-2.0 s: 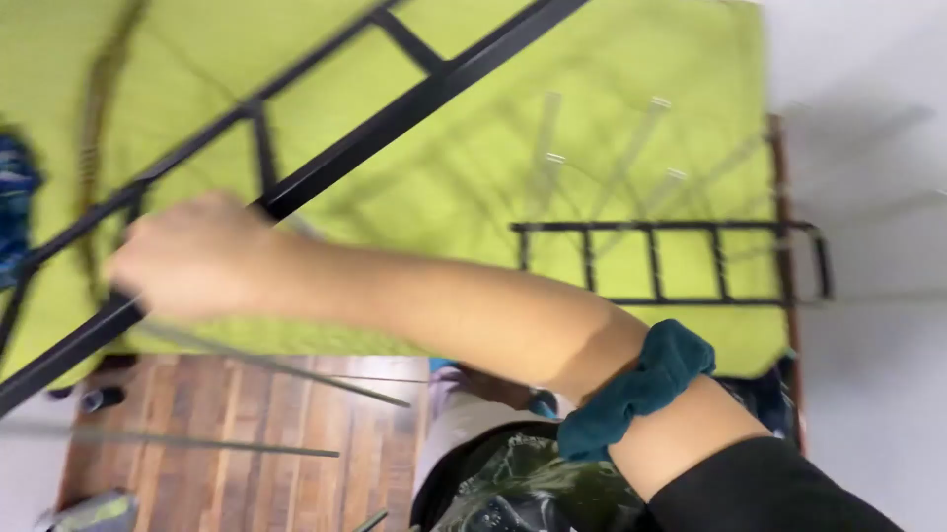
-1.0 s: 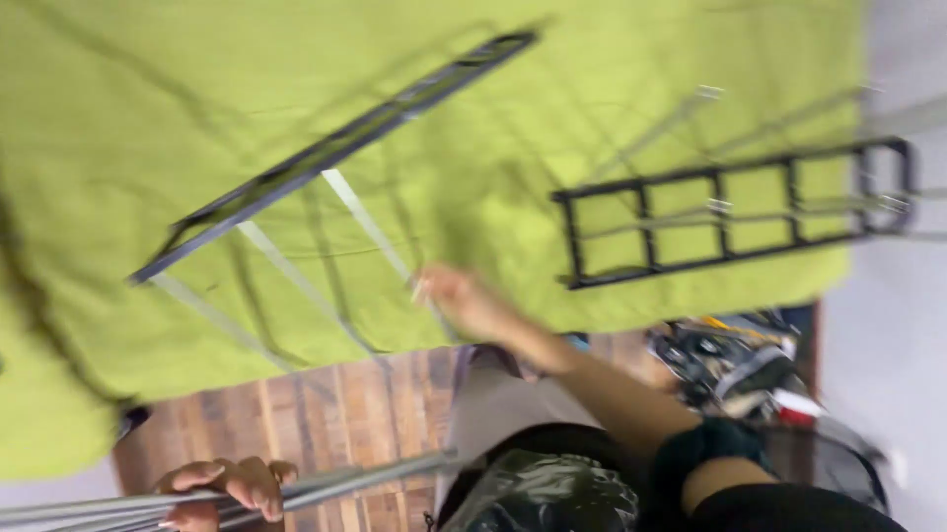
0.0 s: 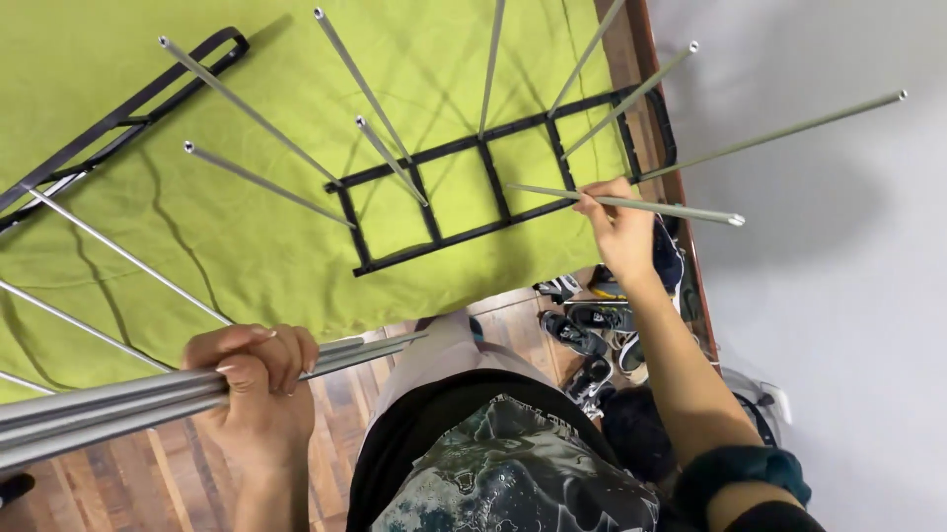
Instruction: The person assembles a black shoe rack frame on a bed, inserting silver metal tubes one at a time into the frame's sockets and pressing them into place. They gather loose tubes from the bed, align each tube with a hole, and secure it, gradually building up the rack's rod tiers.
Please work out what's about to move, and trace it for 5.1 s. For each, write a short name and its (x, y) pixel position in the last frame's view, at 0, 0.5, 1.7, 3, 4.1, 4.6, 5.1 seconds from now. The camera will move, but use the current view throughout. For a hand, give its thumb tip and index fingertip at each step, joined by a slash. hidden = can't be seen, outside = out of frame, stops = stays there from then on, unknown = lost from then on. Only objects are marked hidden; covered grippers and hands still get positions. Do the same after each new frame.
bundle of silver metal tubes: (185, 396) (145, 305) (167, 270) outside (554, 190) (512, 218) (524, 213)
silver metal tube: (624, 204) (578, 179) (535, 162) (509, 155) stops
left hand: (229, 373)/(261, 343) (215, 289)/(252, 262) (263, 257)/(298, 225) (690, 53)/(703, 49) (590, 155)/(593, 143) (550, 166)/(565, 142) (556, 151)/(569, 131)
right hand: (590, 197)/(592, 197) (552, 188)/(554, 186) (516, 179)/(526, 177) (871, 89)/(839, 92) (740, 50)/(745, 56) (701, 54)/(704, 56) (693, 49)/(706, 59)

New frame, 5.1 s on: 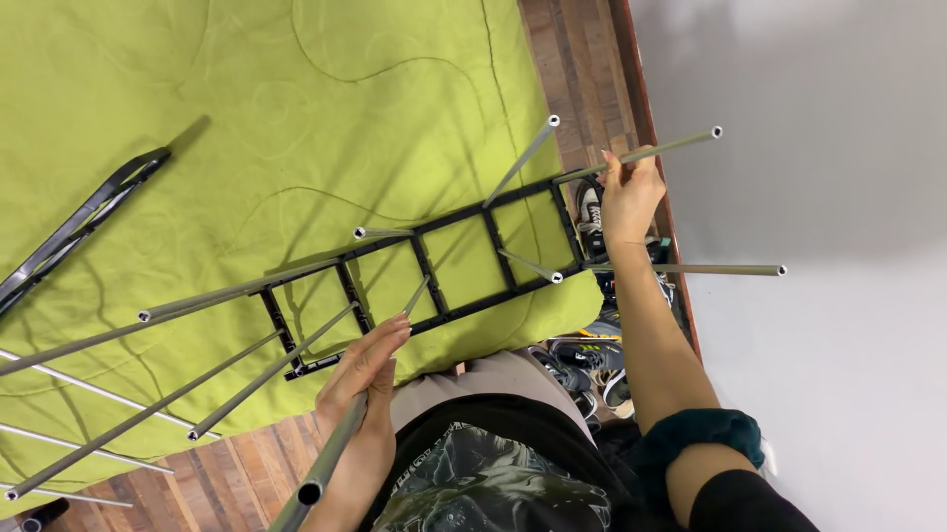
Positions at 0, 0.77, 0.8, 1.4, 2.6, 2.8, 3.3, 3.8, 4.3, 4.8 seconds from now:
bundle of silver metal tubes: (323, 470) (249, 503) (256, 506) (231, 428) hidden hidden hidden hidden hidden hidden
silver metal tube: (639, 155) (562, 206) (561, 202) (590, 194) stops
silver metal tube: hidden hidden hidden hidden (667, 257) (664, 253) (648, 275) (623, 254) (605, 263) (605, 263)
silver metal tube: hidden hidden hidden hidden (506, 343) (460, 310) (518, 325) (534, 331) (457, 513) (780, 314)
left hand: (389, 358)/(406, 332) (305, 391)/(315, 377) (309, 390)/(319, 377) (209, 382)/(206, 363) (459, 364)/(468, 313) (467, 350)/(476, 314) (462, 333)/(472, 315) (465, 332)/(477, 313) (452, 391)/(456, 371) (553, 368)/(548, 336)
right hand: (607, 151)/(622, 164) (548, 191)/(562, 200) (547, 189)/(561, 198) (503, 351)/(515, 331) (650, 252)/(652, 249) (645, 247)/(649, 243) (635, 270)/(636, 268) (601, 257)/(612, 247) (740, 298)/(748, 272) (836, 318)/(846, 319)

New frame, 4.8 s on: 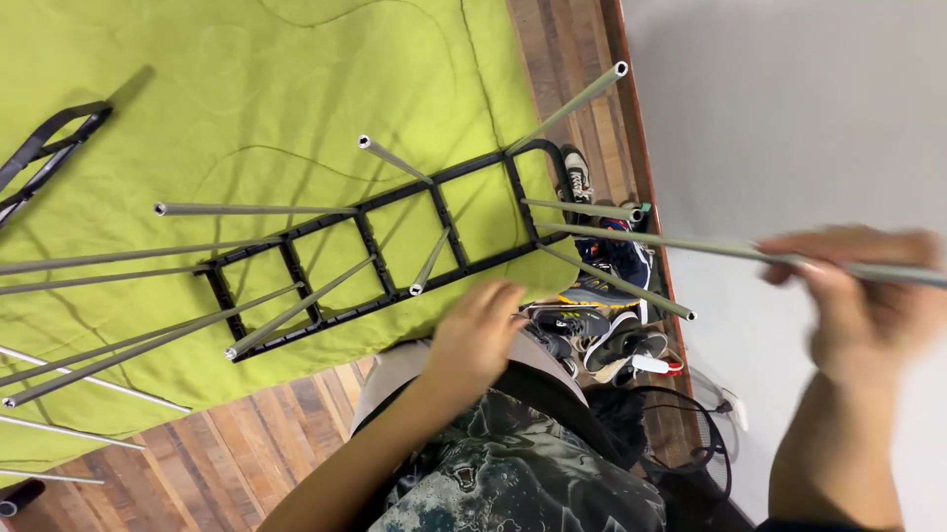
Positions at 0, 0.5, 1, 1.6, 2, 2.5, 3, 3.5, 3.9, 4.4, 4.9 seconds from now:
silver metal tube: (755, 254) (641, 225) (623, 228) (600, 229) (601, 239) (600, 228) (619, 218) hidden hidden hidden hidden
left hand: (524, 321)/(519, 288) (469, 318)/(464, 299) (436, 278)/(404, 248) (428, 270)/(442, 245) (432, 265)/(444, 243) (435, 273)/(426, 238) (370, 357)/(364, 346) (334, 383)/(334, 374) (376, 366)/(377, 360) (504, 364)/(504, 352) (572, 270)/(590, 257)
right hand: (811, 254)/(821, 255) (653, 220)/(664, 219) (625, 231)/(634, 225) (598, 241)/(603, 224) (599, 257)/(601, 232) (642, 221)/(639, 208) (666, 223)/(664, 207) (572, 432)/(573, 423) outside/(496, 530) (532, 452)/(529, 443) (581, 304)/(593, 302)

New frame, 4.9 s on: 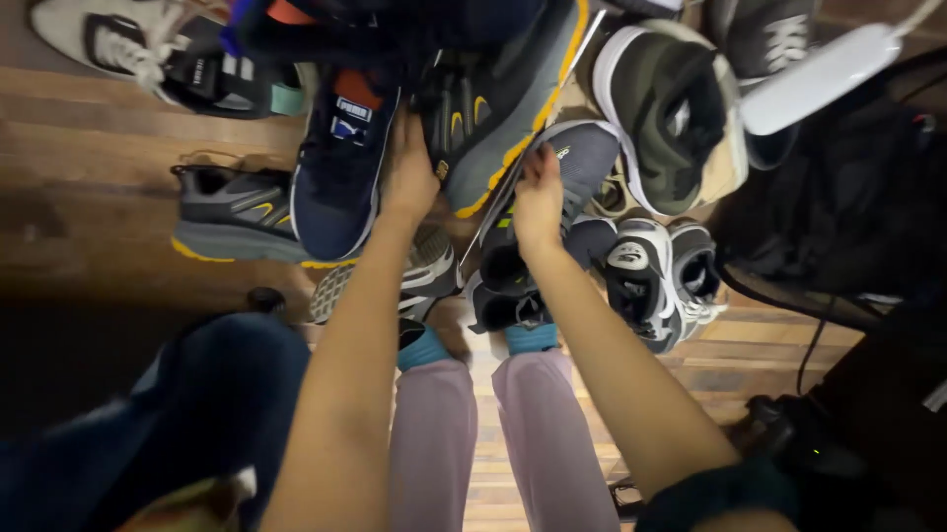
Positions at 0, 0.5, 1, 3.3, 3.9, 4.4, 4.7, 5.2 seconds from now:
bundle of silver metal tubes: hidden hidden (439, 134) (551, 334) outside outside outside outside
left hand: (429, 166)/(412, 107) (413, 151)/(421, 108) (420, 179)/(425, 164) (554, 468)/(559, 464) outside outside outside outside
right hand: (517, 184)/(532, 142) (537, 156)/(575, 118) (582, 115)/(572, 103) (558, 4)/(571, 5) unknown

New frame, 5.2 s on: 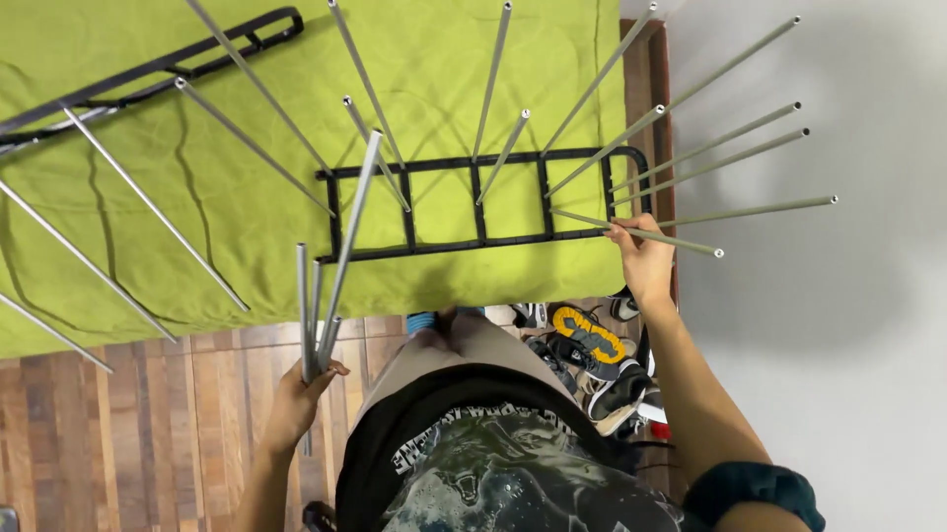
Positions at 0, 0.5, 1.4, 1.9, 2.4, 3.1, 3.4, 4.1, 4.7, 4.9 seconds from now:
bundle of silver metal tubes: (318, 318) (281, 312) (316, 296) (469, 314) (317, 296) (315, 283) (314, 282) (351, 268) (415, 304) (267, 326)
silver metal tube: (636, 232) (615, 245) (620, 188) stops
silver metal tube: hidden hidden hidden hidden (538, 202) (527, 187) (508, 193) (500, 191) (497, 199) (497, 199)
left hand: (335, 375)/(339, 372) (350, 349)/(357, 347) (375, 335)/(377, 329) (448, 347)/(456, 337) (347, 334)/(351, 329) (337, 331)/(337, 327) (337, 328)/(337, 325) (367, 324)/(375, 314) (423, 357)/(428, 341) (316, 355)/(323, 345)
right hand: (615, 225)/(617, 223) (596, 245)/(602, 238) (590, 193)/(599, 194) (533, 298)/(524, 287) (584, 163)/(594, 166) (556, 172)/(571, 166) (525, 188)/(532, 179) (516, 218)/(536, 177) (491, 292)/(480, 291) (500, 238)/(494, 233)

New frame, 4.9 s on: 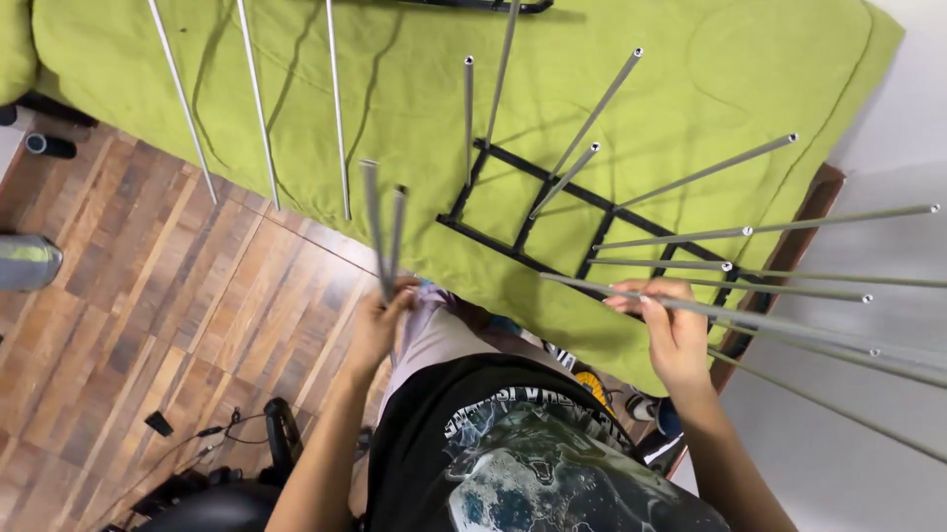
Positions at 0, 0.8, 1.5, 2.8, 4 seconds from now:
bundle of silver metal tubes: (385, 244) (336, 165) (342, 153) hidden hidden
silver metal tube: (725, 313) (575, 248) (554, 230) (532, 163) (532, 163)
silver metal tube: hidden hidden hidden (507, 189) (450, 171)
silver metal tube: hidden hidden hidden (340, 110) (471, 90)
left hand: (408, 292)/(417, 287) (351, 207)/(354, 223) (351, 198)/(354, 212) (366, 149)/(377, 141) (456, 144)/(472, 145)
right hand: (646, 298)/(643, 290) (541, 238)/(544, 235) (527, 226)/(535, 229) (497, 186)/(501, 187) (447, 183)/(450, 177)

